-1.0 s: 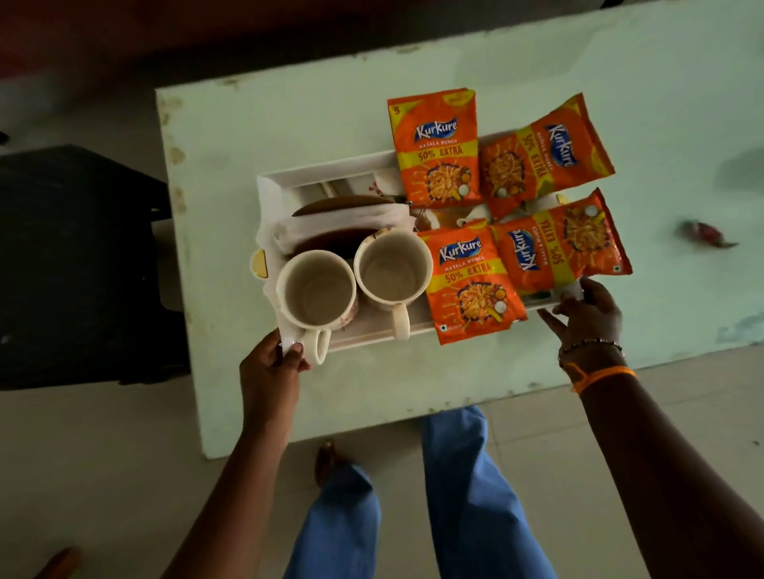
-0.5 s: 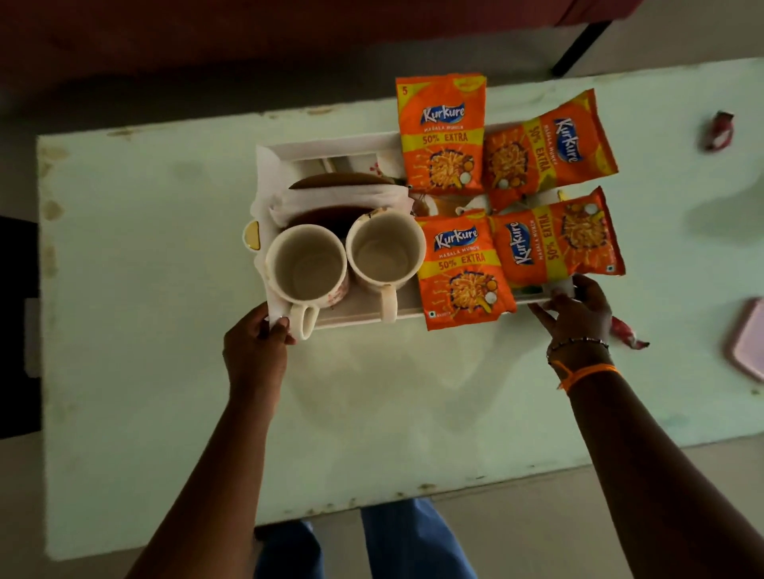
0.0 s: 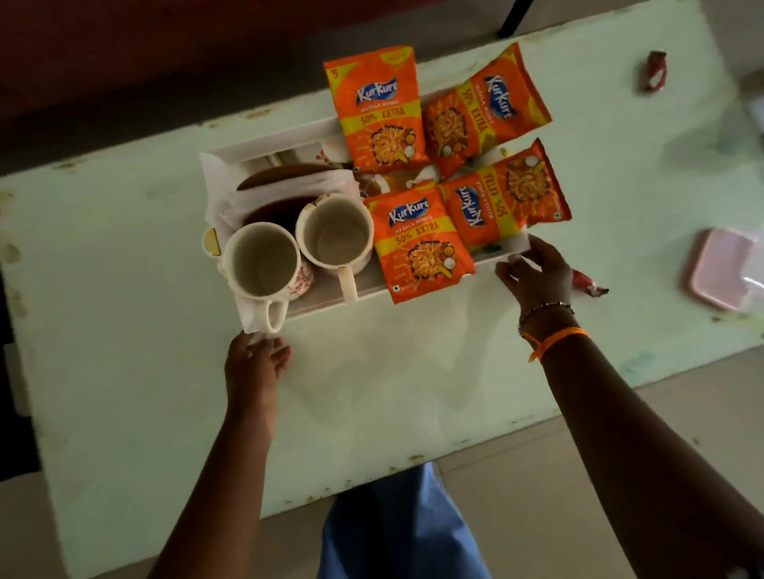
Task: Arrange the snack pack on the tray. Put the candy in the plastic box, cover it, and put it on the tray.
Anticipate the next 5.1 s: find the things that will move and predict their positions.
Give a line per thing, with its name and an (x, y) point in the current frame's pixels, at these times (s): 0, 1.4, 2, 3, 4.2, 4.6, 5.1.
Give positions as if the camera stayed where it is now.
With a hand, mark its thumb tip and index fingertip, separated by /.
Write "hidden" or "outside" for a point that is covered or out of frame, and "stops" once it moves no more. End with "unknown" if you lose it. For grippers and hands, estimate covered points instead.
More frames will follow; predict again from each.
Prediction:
clear plastic box: (750, 277) (758, 203) (721, 274) (651, 273) (727, 191) (704, 154) (693, 172)
pink box lid: (722, 269) (723, 192) (693, 252) (660, 260) stops
red wrapped candy: (587, 284) (587, 284) hidden (686, 227) (715, 189) (683, 159) (673, 176)
red wrapped candy: (655, 70) (655, 70) (655, 70) (655, 70) (655, 70) (655, 70) (727, 118)
gold and blue wrapped candy: hidden outside outside outside (649, 221) (628, 199) (619, 214)
left hand: (270, 338)/(267, 321) (721, 197)/(643, 202) (722, 263)/(645, 234) (625, 320)/(595, 247) (702, 245)/(687, 171) (685, 202)/(648, 139) (671, 221)/(646, 155)
right hand: (509, 261)/(520, 241) outside (729, 227)/(701, 243) (680, 228)/(680, 213) (738, 179)/(740, 168) (661, 114)/(649, 72) (718, 148)/(728, 126)

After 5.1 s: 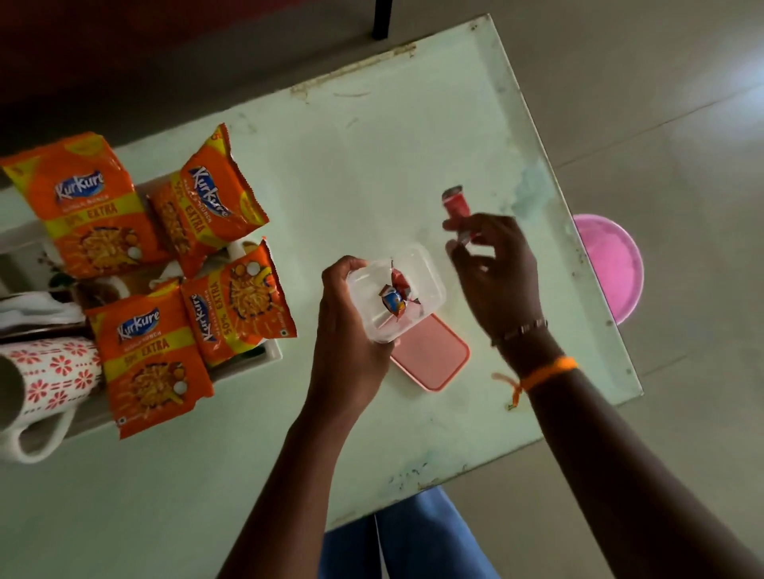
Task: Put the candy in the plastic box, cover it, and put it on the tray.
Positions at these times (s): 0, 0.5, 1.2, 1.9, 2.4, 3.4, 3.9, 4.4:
clear plastic box: (396, 293) (363, 371) (326, 412) (338, 383) (120, 503) outside outside outside
pink box lid: (430, 352) (430, 352) (400, 339) (365, 373) (107, 502) outside outside outside
red wrapped candy: (401, 283) (370, 373) (354, 420) hidden hidden hidden hidden hidden
red wrapped candy: (458, 210) (341, 377) (317, 415) hidden hidden hidden hidden hidden
gold and blue wrapped candy: (393, 301) (368, 365) (349, 379) hidden hidden hidden hidden hidden
left hand: (411, 329)/(365, 262) (374, 417)/(329, 342) (342, 448)/(288, 370) (355, 431)/(328, 321) (26, 455)/(98, 421) outside outside outside
right hand: (454, 244)/(443, 229) (429, 342)/(438, 306) (428, 361)/(444, 350) (401, 428)/(385, 318) (115, 424)/(138, 421) outside (10, 263)/(23, 243) outside

